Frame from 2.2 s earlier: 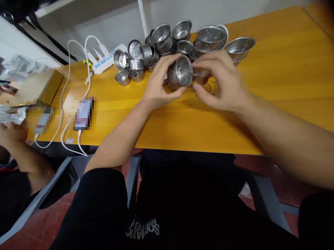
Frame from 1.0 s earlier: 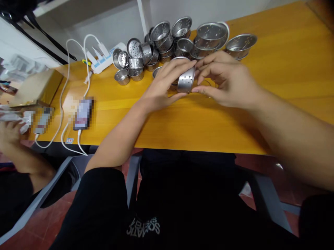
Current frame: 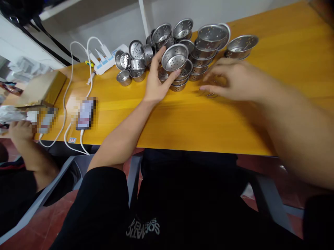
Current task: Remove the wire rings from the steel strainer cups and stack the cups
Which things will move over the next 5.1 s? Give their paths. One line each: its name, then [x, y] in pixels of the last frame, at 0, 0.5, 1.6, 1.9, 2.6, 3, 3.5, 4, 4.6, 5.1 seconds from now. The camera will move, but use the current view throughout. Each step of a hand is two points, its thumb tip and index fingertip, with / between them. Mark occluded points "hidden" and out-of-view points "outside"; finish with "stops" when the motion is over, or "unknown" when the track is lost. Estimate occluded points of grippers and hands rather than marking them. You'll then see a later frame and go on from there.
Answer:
steel strainer cup: [163, 74] [163, 74] [173, 63] [182, 79] [190, 77] [193, 78] [192, 72] [166, 51] [178, 56] [183, 58]
left hand: [179, 69]/[171, 41] [179, 73]/[177, 48] [176, 80]/[173, 47] [181, 100]/[191, 62] [178, 83]/[198, 63] [175, 82]/[203, 65] [175, 79]/[201, 58] [168, 69]/[158, 35] [173, 71]/[167, 43] [186, 78]/[189, 49]
right hand: [198, 91]/[199, 82] [188, 96]/[184, 62] [192, 92]/[183, 66] [190, 96]/[183, 92] [192, 93]/[198, 87] [194, 92]/[200, 87] [191, 91]/[199, 84] [199, 92]/[200, 83] [194, 90]/[193, 75] [184, 95]/[183, 59]

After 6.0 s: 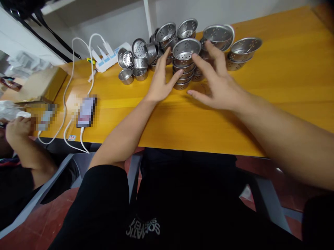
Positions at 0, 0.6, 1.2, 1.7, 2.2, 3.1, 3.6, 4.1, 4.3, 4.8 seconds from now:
steel strainer cup: [140, 65] [142, 65] [141, 56] [182, 86] [184, 90] [172, 94] [161, 84] [161, 87] stops
steel strainer cup: [141, 74] [141, 74] [141, 74] [141, 74] [141, 74] [141, 74] [141, 74] [141, 74] [142, 74] [192, 77]
left hand: [179, 71]/[173, 42] [152, 77]/[149, 60] [146, 59]/[136, 52] [179, 71]/[185, 76] [188, 90]/[189, 81] [173, 107]/[177, 84] [161, 98]/[161, 75] [151, 81]/[139, 69] [151, 76]/[140, 65] [196, 99]/[187, 61]
right hand: [186, 101]/[187, 54] [191, 97]/[181, 79] [194, 94]/[182, 76] [187, 105]/[174, 92] [188, 107]/[179, 103] [192, 100]/[192, 96] [201, 98]/[204, 96] [206, 85]/[212, 88] [207, 81]/[212, 84] [201, 90]/[191, 77]

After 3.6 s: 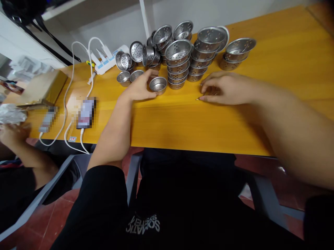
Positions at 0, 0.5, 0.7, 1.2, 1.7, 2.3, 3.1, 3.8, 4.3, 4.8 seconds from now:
steel strainer cup: [136, 76] [136, 76] [139, 76] [182, 79] [179, 90] [181, 93] [156, 80] stops
steel strainer cup: [124, 78] [124, 78] [124, 78] [124, 78] [124, 78] [124, 78] [124, 78] [124, 78] [121, 77] [130, 69]
left hand: [160, 99]/[159, 76] [150, 82]/[138, 71] [150, 77]/[139, 67] [192, 99]/[183, 63] [185, 110]/[184, 82] [186, 111]/[182, 87] [162, 90]/[158, 71] [163, 83]/[156, 73] [142, 80]/[134, 76] [149, 64]/[140, 71]
right hand: [199, 99]/[202, 96] [203, 85]/[209, 88] [203, 81]/[209, 84] [197, 91]/[187, 78] [190, 102]/[186, 99] [190, 102]/[188, 100] [200, 95]/[201, 91] stops

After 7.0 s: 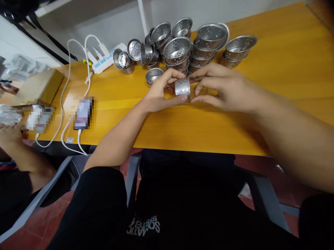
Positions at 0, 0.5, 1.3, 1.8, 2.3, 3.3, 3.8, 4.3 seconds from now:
steel strainer cup: [182, 89] [167, 90] [153, 72] stops
steel strainer cup: [241, 46] [241, 46] [241, 46] [237, 47] [222, 57] [187, 81] [185, 87] [186, 93]
steel strainer cup: [234, 57] [234, 57] [234, 57] [231, 57] [213, 68] [175, 92] [171, 92] [172, 95]
left hand: [190, 99]/[183, 83] [173, 83]/[168, 83] [154, 82]/[151, 64] [157, 70]/[147, 52] [154, 64]/[148, 51] [194, 96]/[191, 72] [189, 102]/[186, 80] [188, 106]/[187, 86]
right hand: [191, 101]/[193, 100] [198, 109]/[198, 107] [201, 96]/[206, 94] [219, 64]/[224, 52] unknown

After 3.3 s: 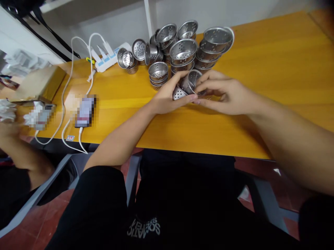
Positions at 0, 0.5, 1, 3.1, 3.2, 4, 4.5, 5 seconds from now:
steel strainer cup: [192, 82] [190, 88] [190, 94] [155, 58] [157, 62] stops
steel strainer cup: [180, 93] [176, 92] [177, 96] [198, 87] [198, 87] [197, 89] [198, 86] [194, 84]
left hand: [198, 97]/[195, 74] [192, 103]/[189, 81] [191, 108]/[190, 88] [161, 69]/[151, 57] [161, 70]/[150, 60] [164, 69]/[154, 55] [157, 72]/[150, 41] [197, 103]/[195, 69]
right hand: [194, 103]/[192, 99] [199, 100]/[200, 97] [199, 103]/[199, 100] [201, 103]/[203, 91] [201, 103]/[203, 91] [201, 103]/[202, 92] [201, 100]/[204, 91] [197, 103]/[200, 92]

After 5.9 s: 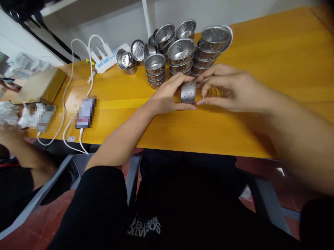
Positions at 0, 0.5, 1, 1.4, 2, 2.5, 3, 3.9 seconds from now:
steel strainer cup: [181, 52] [181, 52] [181, 52] [181, 52] [187, 53] [190, 58] [197, 57] [206, 57]
steel strainer cup: [188, 93] [183, 97] [147, 51] [155, 54] [161, 57] [164, 58] [170, 58] [180, 54]
tall stack of steel strainer cups: [208, 51] [208, 51] [208, 51] [208, 51] [208, 51] [215, 53] [224, 53] [264, 38]
stack of steel strainer cups: [181, 69] [181, 69] [181, 69] [181, 69] [182, 76] [186, 78] [191, 79] [197, 77]
thin wire ring: [197, 92] [204, 91] [200, 101] [200, 99] [200, 99] [200, 99] [200, 99] hidden
left hand: [195, 112]/[194, 81] [186, 109]/[185, 91] [154, 59]/[141, 42] [162, 61]/[149, 38] [171, 67]/[160, 39] [185, 81]/[164, 43] [183, 84]/[167, 53] [181, 86]/[170, 68]
right hand: [197, 107]/[201, 100] [204, 99]/[206, 92] [201, 102]/[203, 99] [201, 93]/[205, 92] [211, 69]/[226, 35] [204, 68]/[222, 41] [215, 64]/[243, 37] [184, 111]/[172, 93]

